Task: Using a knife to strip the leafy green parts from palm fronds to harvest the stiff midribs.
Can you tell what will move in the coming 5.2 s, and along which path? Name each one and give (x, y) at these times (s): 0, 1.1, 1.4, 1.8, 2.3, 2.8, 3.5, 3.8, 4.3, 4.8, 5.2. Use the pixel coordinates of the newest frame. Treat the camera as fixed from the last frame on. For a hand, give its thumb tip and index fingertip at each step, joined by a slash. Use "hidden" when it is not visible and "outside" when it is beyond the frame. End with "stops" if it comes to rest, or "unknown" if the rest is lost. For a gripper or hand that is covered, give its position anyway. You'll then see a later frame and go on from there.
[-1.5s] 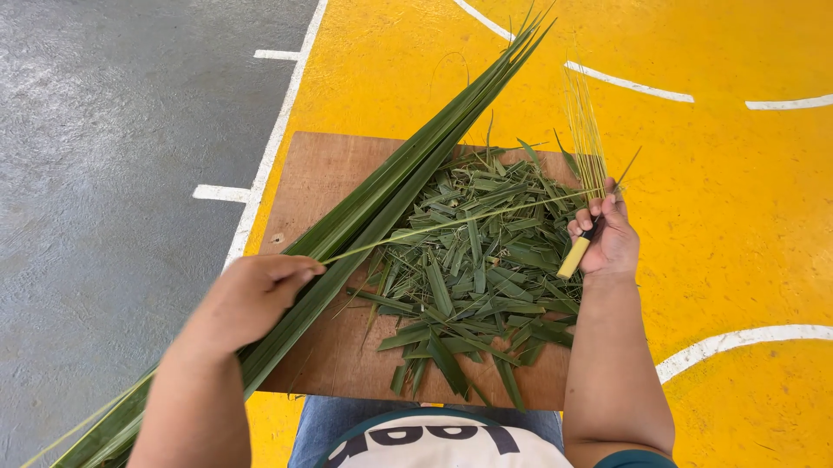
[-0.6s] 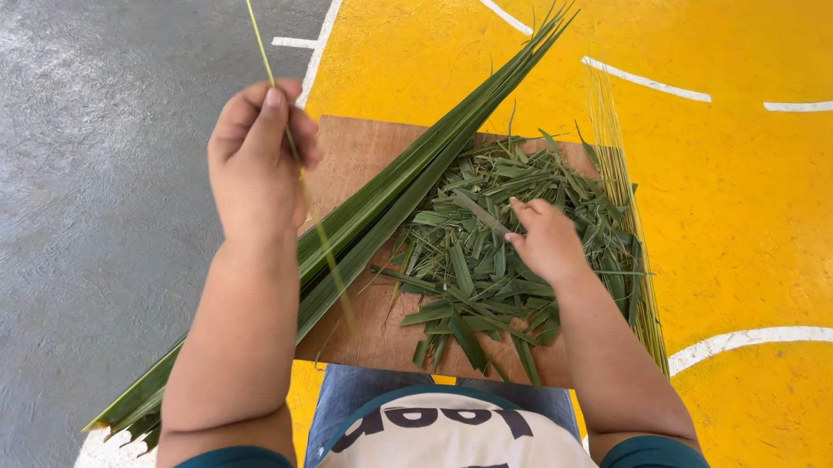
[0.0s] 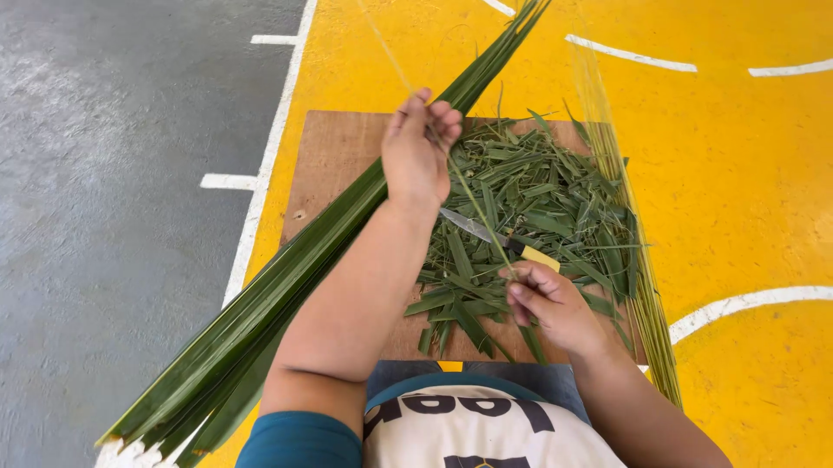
yellow-handled knife: (500, 241) (500, 241) (500, 241) (500, 241) (497, 248) (497, 254) (540, 247) (549, 231) (595, 156) (557, 172) (557, 176)
long green palm leaflet: hidden hidden hidden hidden hidden hidden (377, 195) (377, 195) (425, 256) (376, 293) (364, 260)
left hand: (406, 99)/(419, 93) (461, 222)/(455, 208) (449, 222)/(445, 207) (426, 214)/(421, 200) (400, 212)/(384, 189) (401, 186)/(385, 173) (405, 184)/(402, 179) (399, 176)/(390, 175) (378, 307)/(386, 282) (324, 342)/(312, 324) (294, 302)/(284, 288)
right hand: (514, 290)/(501, 278) (676, 396)/(683, 380) (674, 411)/(686, 387) (679, 402)/(708, 377) (539, 284)/(534, 258) (518, 276)/(515, 252) (555, 268)/(560, 246) (550, 247)/(561, 225) (566, 154)/(562, 156) (529, 178)/(522, 174) (521, 196)/(526, 188)

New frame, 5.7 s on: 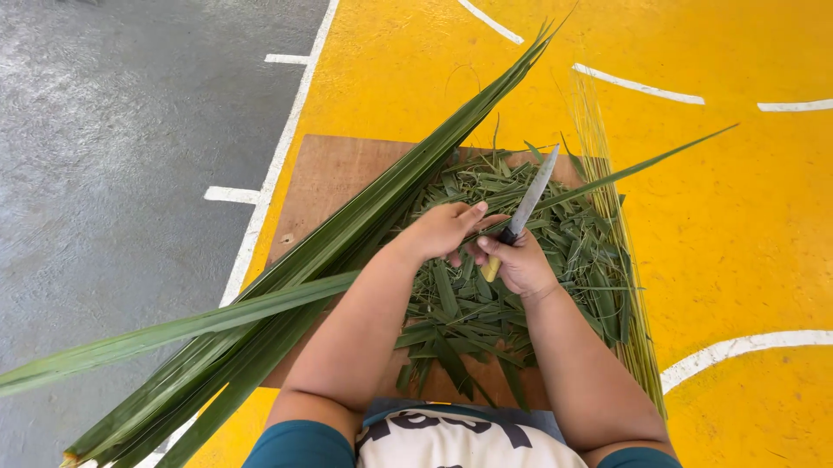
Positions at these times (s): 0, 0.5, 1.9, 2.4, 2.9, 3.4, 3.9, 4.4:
yellow-handled knife: (519, 220) (537, 213) (496, 237) (478, 242) (477, 245) (476, 241) (480, 232) (522, 213)
long green palm leaflet: (384, 270) (370, 282) (357, 267) (356, 266) (355, 264) (355, 261) (356, 259) (355, 254)
left hand: (483, 205)/(478, 224) (474, 246)/(472, 250) (465, 234)/(460, 223) (459, 230)/(455, 228) (460, 229)/(462, 220) (463, 237)/(463, 228) (468, 232)/(469, 224) (464, 227)/(467, 216)
right hand: (482, 243)/(483, 231) (502, 227)/(506, 223) (494, 237)/(489, 210) (480, 248)/(479, 219) (476, 254)/(474, 220) (474, 252)/(473, 222) (479, 241)/(480, 211) (516, 223)/(516, 201)

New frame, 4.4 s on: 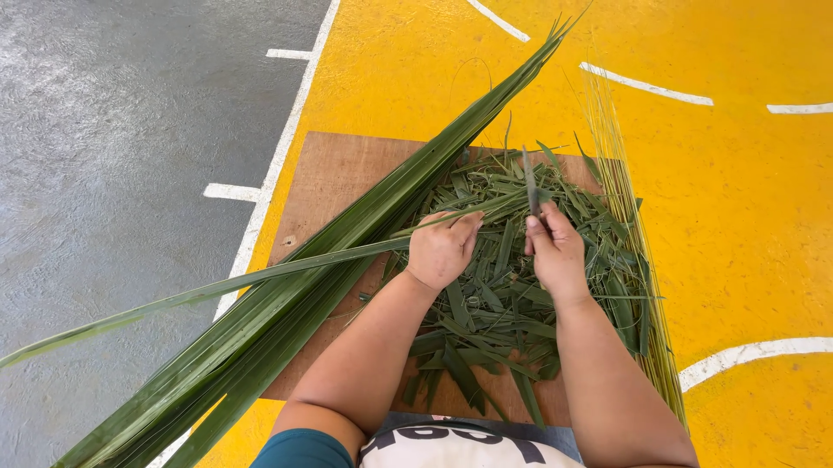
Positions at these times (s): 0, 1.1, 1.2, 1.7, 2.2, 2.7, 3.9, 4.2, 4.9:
yellow-handled knife: (535, 211) (595, 215) (627, 214) (486, 242) (487, 240) (514, 217) (493, 238) stops
long green palm leaflet: (364, 251) (384, 240) (397, 234) (383, 235) (384, 239) (377, 241) (376, 235) (371, 242) (371, 244)
left hand: (477, 225)/(480, 214) (489, 234)/(489, 220) (485, 231)/(484, 221) (471, 217)/(470, 208) (473, 227)/(477, 214) (478, 224)/(476, 216) (464, 215)/(466, 202) (467, 220)/(473, 208) (468, 223)/(471, 220)
right hand: (529, 221)/(529, 198) (568, 210)/(572, 213) (600, 204)/(603, 209) (487, 248)/(489, 217) (483, 250)/(481, 219) (509, 231)/(516, 217) (490, 247)/(489, 235) stops

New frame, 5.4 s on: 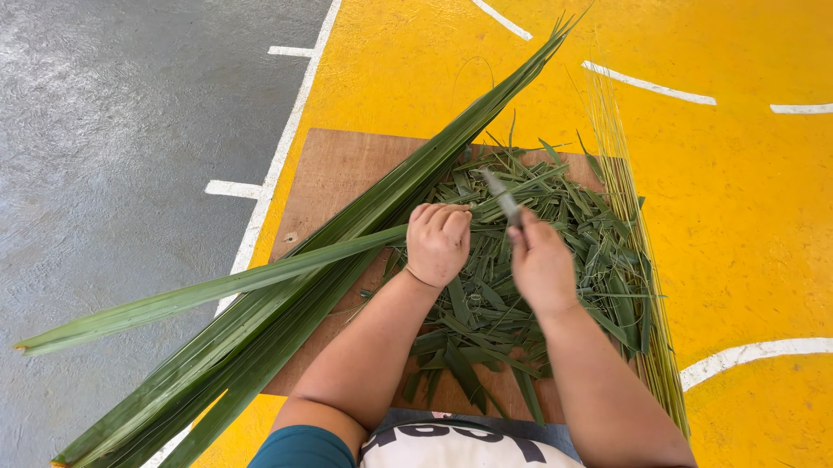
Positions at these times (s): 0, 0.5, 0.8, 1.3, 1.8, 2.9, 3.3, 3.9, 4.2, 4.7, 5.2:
yellow-handled knife: (514, 218) (536, 212) (488, 237) (491, 227) (600, 196) (537, 229) (493, 240) (504, 240) (498, 235) (505, 228) (601, 199)
long green palm leaflet: (372, 241) (373, 236) (376, 234) (387, 233) (386, 231) (429, 226) (426, 227) (395, 242) (431, 233) (432, 232) (414, 232)
left hand: (465, 217)/(466, 218) (465, 215)/(464, 200) (464, 214)/(467, 208) (470, 219)/(472, 212) (465, 214)/(467, 210) (473, 216)/(466, 215) (469, 217)/(469, 211) (485, 238)/(492, 224) (480, 232)/(479, 224) (481, 231)/(484, 225) (467, 220)/(473, 213)
right hand: (513, 230)/(520, 213) (530, 224)/(531, 203) (483, 247)/(480, 217) (488, 238)/(492, 208) (591, 201)/(605, 177) (544, 230)/(534, 218) (490, 247)/(487, 218) (502, 233)/(492, 237) (496, 239)/(487, 240) (498, 237)/(503, 232) (590, 207)/(592, 204)

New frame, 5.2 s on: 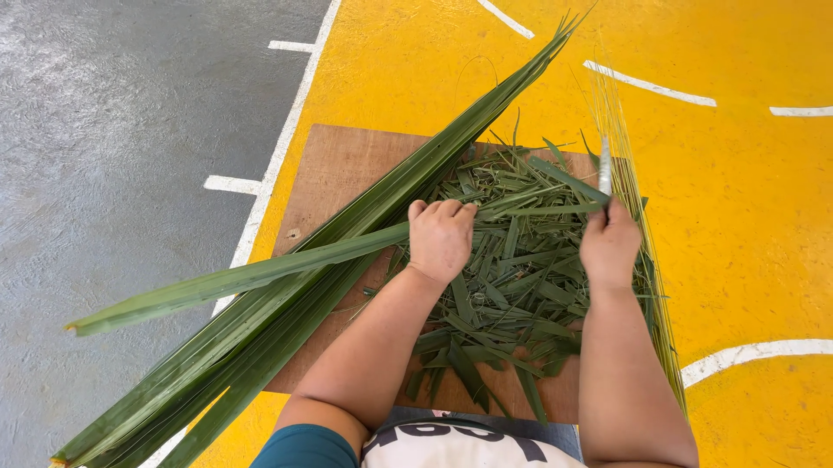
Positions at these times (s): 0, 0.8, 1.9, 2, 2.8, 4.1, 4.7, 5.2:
yellow-handled knife: (605, 196) (499, 232) (534, 207) (534, 206) (600, 195) (569, 203) (576, 213) (490, 241)
long green palm leaflet: (416, 227) (415, 230) (426, 229) (426, 229) (420, 227) (409, 224) (477, 209) (473, 212)
right hand: (594, 204)/(596, 201) (494, 238)/(495, 206) (527, 217)/(541, 197) (527, 217)/(540, 197) (590, 200)/(602, 183) (562, 206)/(565, 200) (585, 198)/(573, 183) (487, 245)/(494, 205)

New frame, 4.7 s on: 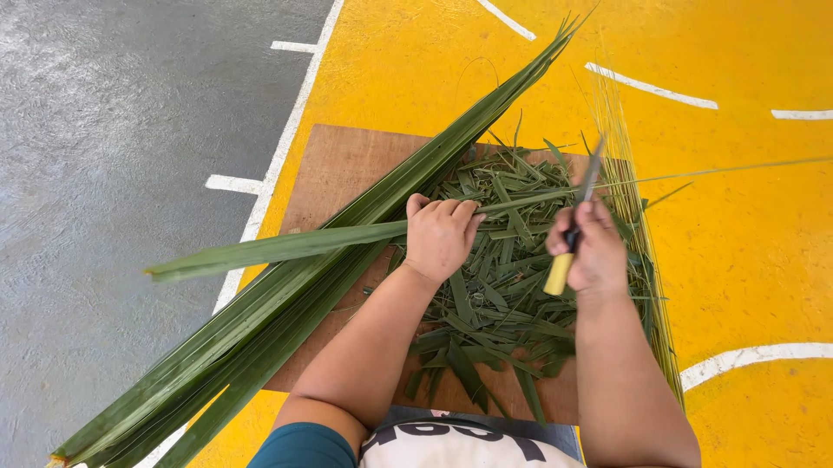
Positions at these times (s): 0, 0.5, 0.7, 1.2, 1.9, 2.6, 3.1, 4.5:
yellow-handled knife: (578, 216) (492, 243) (492, 243) (495, 234) (506, 224) (603, 198) (509, 231) (535, 218)
long green palm leaflet: (479, 211) (475, 214) (473, 217) (474, 222) (473, 224) (453, 206) (491, 213) (479, 213)
left hand: (480, 216)/(474, 206) (472, 213)/(471, 214) (473, 220)/(475, 215) (479, 230)/(482, 221) (480, 228)/(485, 218) (456, 210)/(459, 203) (484, 219)/(483, 208) (473, 217)/(488, 200)
right hand: (587, 201)/(575, 186) (490, 247)/(496, 208) (490, 246)/(491, 212) (493, 243)/(491, 235) (505, 235)/(510, 225) (595, 206)/(600, 207) (508, 234)/(501, 210) (529, 222)/(530, 209)

